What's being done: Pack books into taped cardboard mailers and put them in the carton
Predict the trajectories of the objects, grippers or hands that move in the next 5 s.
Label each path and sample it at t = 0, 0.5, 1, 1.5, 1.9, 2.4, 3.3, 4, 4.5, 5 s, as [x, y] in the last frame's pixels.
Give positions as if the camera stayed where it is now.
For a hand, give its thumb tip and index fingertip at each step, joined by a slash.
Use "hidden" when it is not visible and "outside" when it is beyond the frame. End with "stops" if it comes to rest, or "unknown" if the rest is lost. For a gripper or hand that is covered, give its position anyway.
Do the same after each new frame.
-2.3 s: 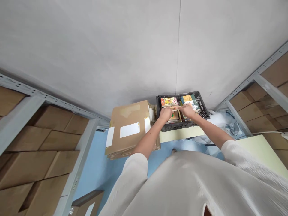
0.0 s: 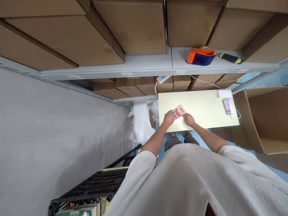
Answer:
small pink book: [179, 112] [180, 112] [179, 112] [182, 110] [177, 110] [177, 110] [175, 109] [168, 104] [164, 99] [165, 99]
left hand: [173, 117]/[176, 113] [176, 121]/[178, 116] [177, 122]/[179, 115] [176, 113]/[177, 109] [173, 116]/[174, 111] [175, 119]/[174, 112] unknown
right hand: [185, 118]/[182, 116] [183, 116]/[182, 114] [182, 115]/[183, 114] [183, 110]/[184, 112] [182, 114]/[181, 113] unknown

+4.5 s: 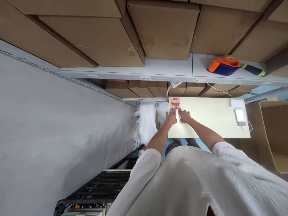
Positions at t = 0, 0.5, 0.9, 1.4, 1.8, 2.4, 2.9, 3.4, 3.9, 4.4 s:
orange and blue tape dispenser: [224, 66] [224, 66] [221, 68] [227, 101] [230, 119] [230, 120] stops
left hand: [176, 119]/[176, 109] [186, 120]/[186, 110] [194, 121]/[193, 111] [204, 123]/[204, 115] [205, 127]/[206, 121] [204, 126]/[204, 120] [191, 128]/[190, 122] [161, 141]/[159, 135] [147, 145]/[145, 140] [145, 138]/[144, 135]
right hand: [180, 119]/[177, 111] [215, 94]/[214, 86] [225, 72]/[224, 66] [226, 109]/[225, 106] [227, 123]/[227, 121] [226, 123]/[228, 122] [209, 118]/[209, 116] [173, 126]/[173, 123] [155, 133]/[155, 131] [150, 130]/[150, 129]

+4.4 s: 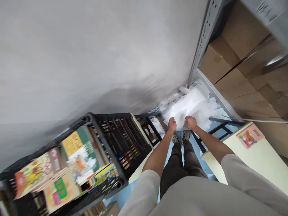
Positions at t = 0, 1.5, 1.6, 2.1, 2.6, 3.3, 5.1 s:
small pink book: [250, 136] [250, 136] [250, 136] [250, 136] [250, 136] [250, 136] [251, 145]
white foam wrapping sheet: [181, 117] [186, 114] [191, 114] [232, 152] [240, 171] [235, 164] [230, 162]
right hand: [186, 121]/[185, 120] [190, 111]/[189, 111] [199, 114]/[197, 114] [249, 167]/[249, 168] [253, 187]/[251, 183] [243, 180]/[240, 172] [247, 154]/[245, 150]

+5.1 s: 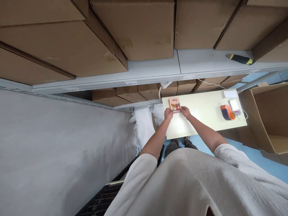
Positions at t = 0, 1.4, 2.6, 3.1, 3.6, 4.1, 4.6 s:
small pink book: [175, 105] [186, 119] [186, 118] [195, 117] [189, 117] [187, 118] [193, 118]
white foam wrapping sheet: [181, 122] [191, 119] [186, 118] [195, 117] [188, 116] [187, 118] [193, 118]
right hand: [179, 109]/[179, 108] [195, 121]/[196, 118] [189, 121]/[190, 119] [196, 119]/[198, 118] [193, 115]/[190, 119] [192, 119]/[190, 118] [196, 119]/[197, 118]

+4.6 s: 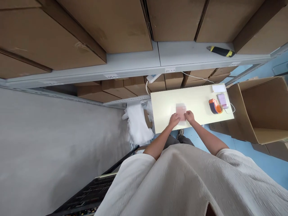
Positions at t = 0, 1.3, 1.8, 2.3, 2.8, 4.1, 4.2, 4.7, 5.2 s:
small pink book: [181, 113] [169, 110] [157, 101] [156, 100] [161, 101] stops
white foam wrapping sheet: [181, 113] [170, 112] [158, 103] [157, 102] [162, 102] stops
left hand: [179, 118]/[178, 114] [168, 118]/[168, 114] [160, 113]/[161, 107] [160, 115]/[161, 109] [162, 118]/[161, 112] outside outside outside outside
right hand: [184, 114]/[185, 113] [176, 114]/[176, 113] [164, 105]/[164, 105] [165, 105]/[164, 103] [170, 110]/[168, 110] outside outside outside outside

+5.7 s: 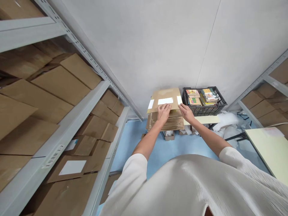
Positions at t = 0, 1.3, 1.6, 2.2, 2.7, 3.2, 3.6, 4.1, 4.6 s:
flat cardboard mailer with white labels: [165, 100] outside outside outside [286, 152] [281, 151] [279, 151] [283, 151] [285, 151]
left hand: [169, 111]/[173, 105] [274, 143]/[284, 146] [281, 151]/outside [271, 154]/[278, 159] [267, 151]/[271, 152] [264, 155]/[265, 153] [265, 157]/[264, 153] [268, 151]/[269, 149] [271, 145]/[273, 144]
right hand: [180, 110]/[177, 105] outside outside [283, 171]/[281, 168] outside [285, 159]/outside [283, 161]/outside [284, 162]/outside [281, 163]/outside

